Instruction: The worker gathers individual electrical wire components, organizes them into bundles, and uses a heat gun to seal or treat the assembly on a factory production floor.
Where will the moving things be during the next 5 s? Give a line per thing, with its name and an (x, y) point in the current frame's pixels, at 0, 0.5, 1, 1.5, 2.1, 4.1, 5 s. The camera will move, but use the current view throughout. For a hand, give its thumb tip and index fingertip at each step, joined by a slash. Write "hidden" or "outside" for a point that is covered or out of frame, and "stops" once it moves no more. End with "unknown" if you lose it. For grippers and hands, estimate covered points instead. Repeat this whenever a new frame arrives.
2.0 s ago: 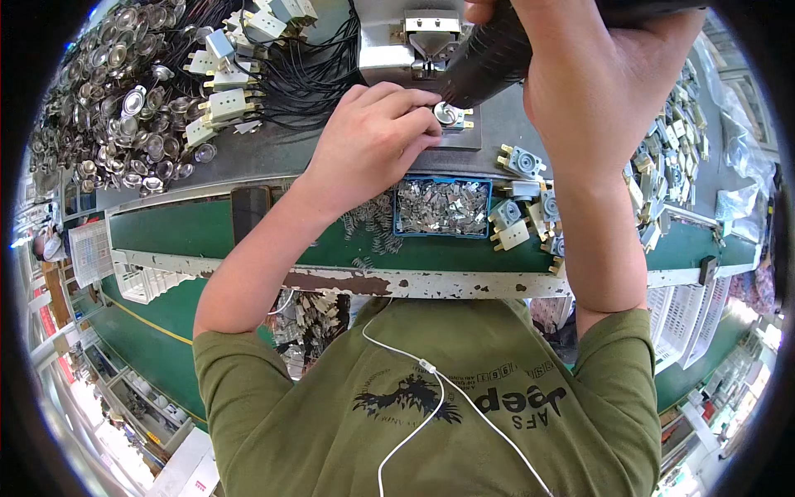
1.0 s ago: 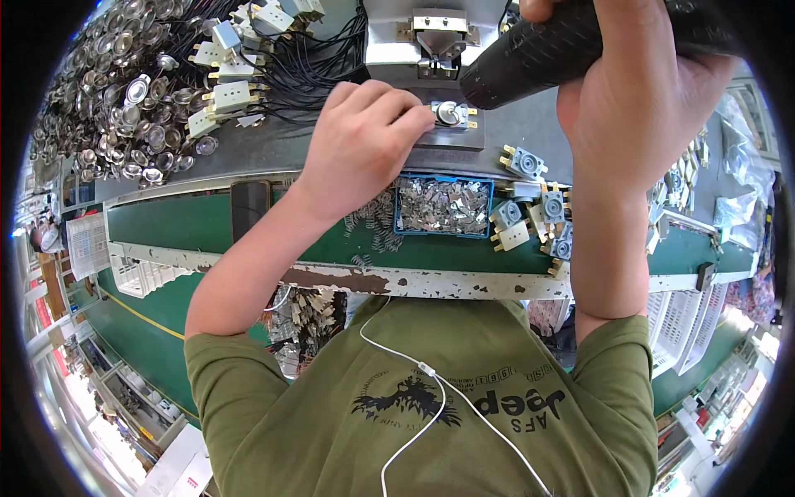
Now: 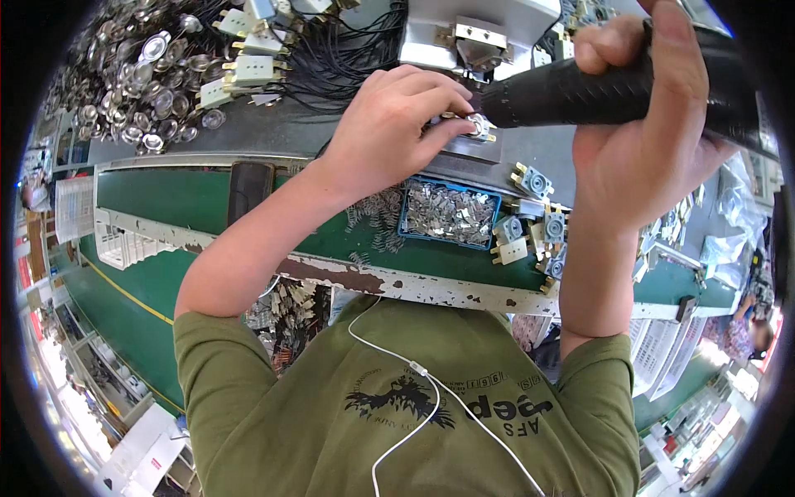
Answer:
black electric screwdriver: (621, 89) (629, 84) (626, 86) (615, 77) (602, 56) (600, 4) (600, 4)
thermostat body with metal disc and black lead: (477, 127) (477, 127) (477, 127) (477, 127) (477, 127) outside (249, 83)
left hand: (466, 128)/(458, 111) (460, 127)/(454, 116) (462, 128)/(451, 118) (448, 137)/(448, 123) (442, 136)/(442, 129) (321, 1)/outside (302, 105)/(302, 95)
right hand: (667, 8)/outside outside outside outside outside unknown

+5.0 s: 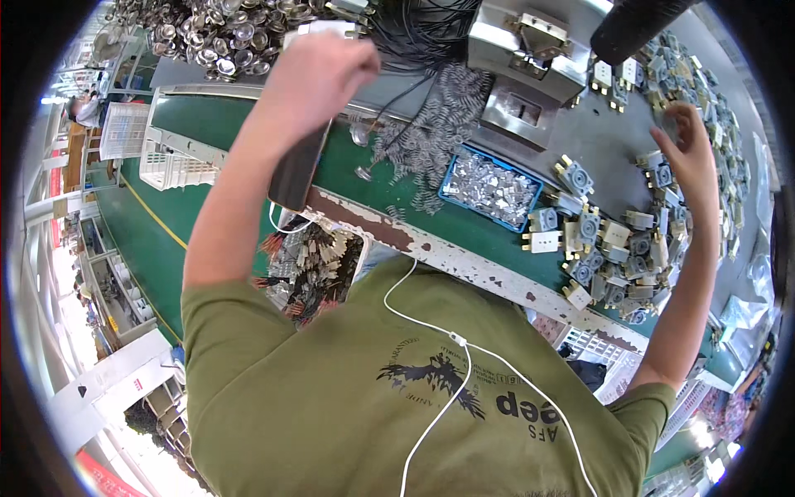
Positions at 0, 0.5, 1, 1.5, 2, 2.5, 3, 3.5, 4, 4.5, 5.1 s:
grey and cream thermostat body: (672, 127) (594, 141) (536, 125) (526, 108) stops
metal disc with black-sleeved capillary lead: (363, 173) (363, 173) (363, 173) (363, 173) (363, 173) (363, 173) (363, 173) (363, 173) (365, 173) (532, 127) (544, 175)
small tangle of coil springs: hidden hidden hidden (468, 89) (461, 85) (461, 101) (461, 115) (424, 79) (388, 48) hidden hidden
left hand: (375, 59)/(376, 51) (342, 121)/(345, 113) (412, 93)/(418, 85) (449, 98)/(460, 80) (453, 94)/(475, 45) (448, 106)/(484, 84) (451, 125)/(472, 98) (432, 108)/(449, 87) (389, 59)/(395, 42) (455, 51)/(462, 39) (450, 53)/(459, 41)
right hand: (650, 122)/(658, 101) (588, 167)/(607, 100) (541, 142)/(537, 110) (498, 113)/(493, 82) (471, 101)/(481, 84) (488, 87)/(487, 100) (476, 128)/(467, 102) (497, 126)/(491, 107) (408, 167)/(394, 157) (525, 117)/(530, 102) (519, 178)/(522, 152)

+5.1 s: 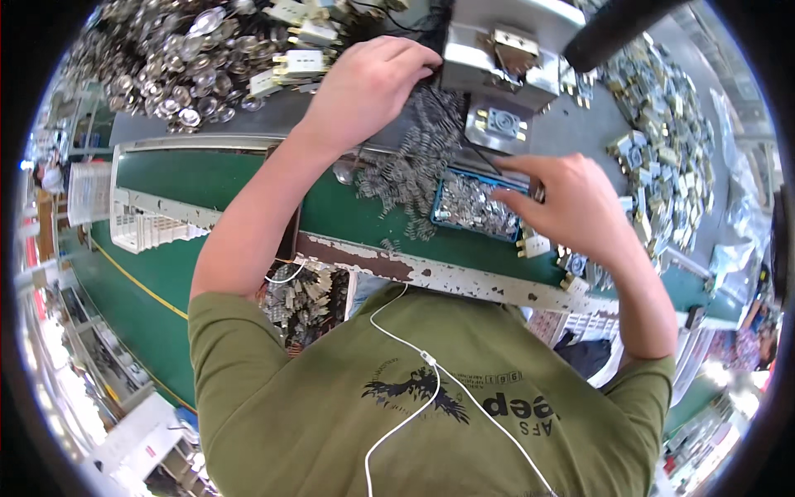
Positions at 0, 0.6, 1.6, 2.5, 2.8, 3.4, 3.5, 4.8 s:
black electric screwdriver: (625, 19) (625, 19) (625, 19) (625, 19) (625, 19) (625, 19) (625, 19) (674, 78)
metal disc with black-sleeved capillary lead: (535, 189) (539, 205) (556, 170) (548, 124) (507, 141) (501, 155) (494, 165) (507, 124)
left hand: (424, 78)/(432, 64) (493, 120)/(499, 115) (483, 161)/(495, 145) (481, 140)/(495, 134) (456, 138)/(462, 132) (478, 164)/(467, 139) (465, 173)/(477, 149) (493, 137)/(497, 114)
right hand: (508, 194)/(506, 167) (508, 203)/(510, 161) (535, 184)/(539, 151) (576, 131)/(559, 108) (517, 144)/(504, 126) (513, 167)/(503, 141) (522, 164)/(518, 134) outside

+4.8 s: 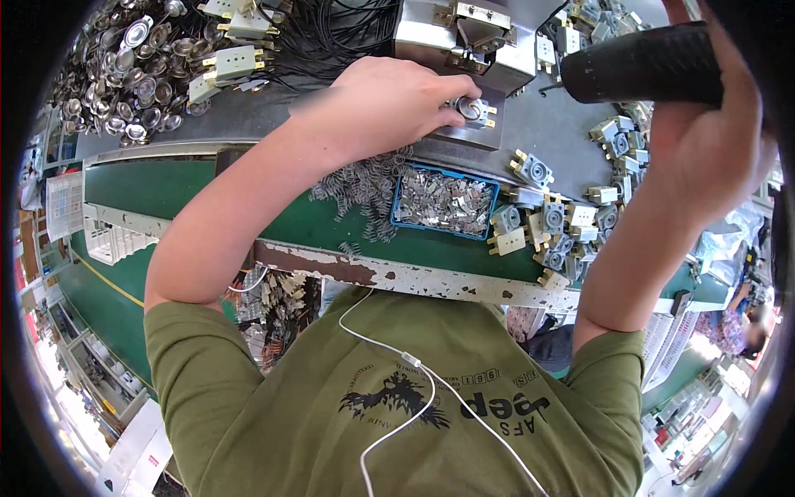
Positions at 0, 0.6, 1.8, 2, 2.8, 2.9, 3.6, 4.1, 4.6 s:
black electric screwdriver: (689, 65) (655, 19) outside outside outside outside (617, 52) (597, 66) (633, 97)
left hand: (457, 124)/(461, 96) (455, 123)/(463, 99) (455, 121)/(467, 96) (453, 120)/(467, 96) (453, 123)/(467, 96) (451, 126)/(466, 100) (454, 121)/(466, 96) (454, 117)/(466, 91) (467, 122)/(493, 94)

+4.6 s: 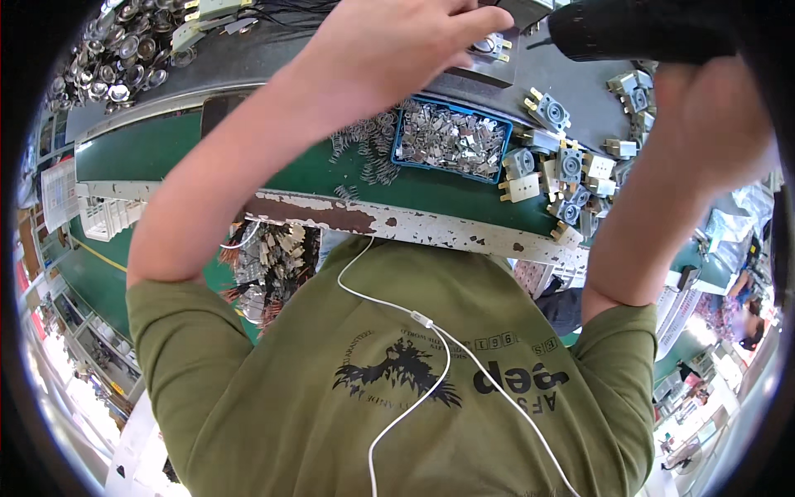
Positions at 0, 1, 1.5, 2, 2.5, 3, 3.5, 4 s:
black electric screwdriver: (665, 27) hidden hidden hidden hidden outside outside outside
left hand: (475, 52)/(503, 25) (463, 148)/(479, 136) (476, 157)/(484, 138) (455, 75)/(450, 62) (455, 56)/(449, 43) (444, 58)/(443, 48) (450, 44)/(443, 21) (448, 53)/(433, 32)

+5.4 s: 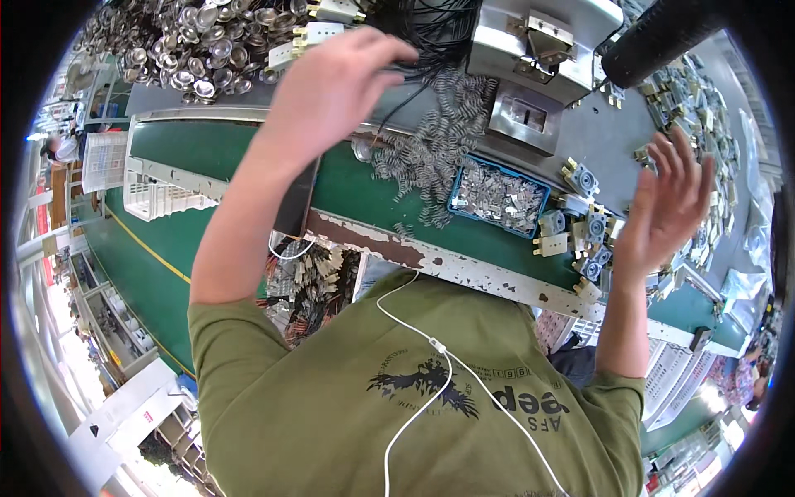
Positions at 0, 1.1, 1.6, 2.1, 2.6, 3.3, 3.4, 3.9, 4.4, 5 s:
grey and cream thermostat body: hidden (641, 144) (594, 155) (580, 148) (581, 147) (549, 122) (531, 117) (544, 123) (553, 128) (520, 116)
metal disc with black-sleeved capillary lead: (363, 148) (363, 148) (345, 147) (360, 155) (360, 155) (366, 155) (364, 155) (355, 153) (360, 157) (362, 152)
left hand: (401, 67)/(404, 45) (404, 93)/(399, 85) (370, 111)/(367, 104) (381, 123)/(386, 112) (384, 120)/(392, 101) (395, 120)/(403, 108) (393, 122)/(403, 111) (384, 114)/(395, 100) (387, 120)/(405, 105) (391, 114)/(408, 95)
right hand: (653, 170)/(715, 156) (639, 155)/(644, 129) (612, 159)/(606, 117) (597, 148)/(587, 110) (599, 147)/(593, 106) (558, 123)/(556, 105) (544, 122)/(544, 106) (554, 144)/(546, 117) (560, 146)/(547, 118) (445, 198)/(430, 157)

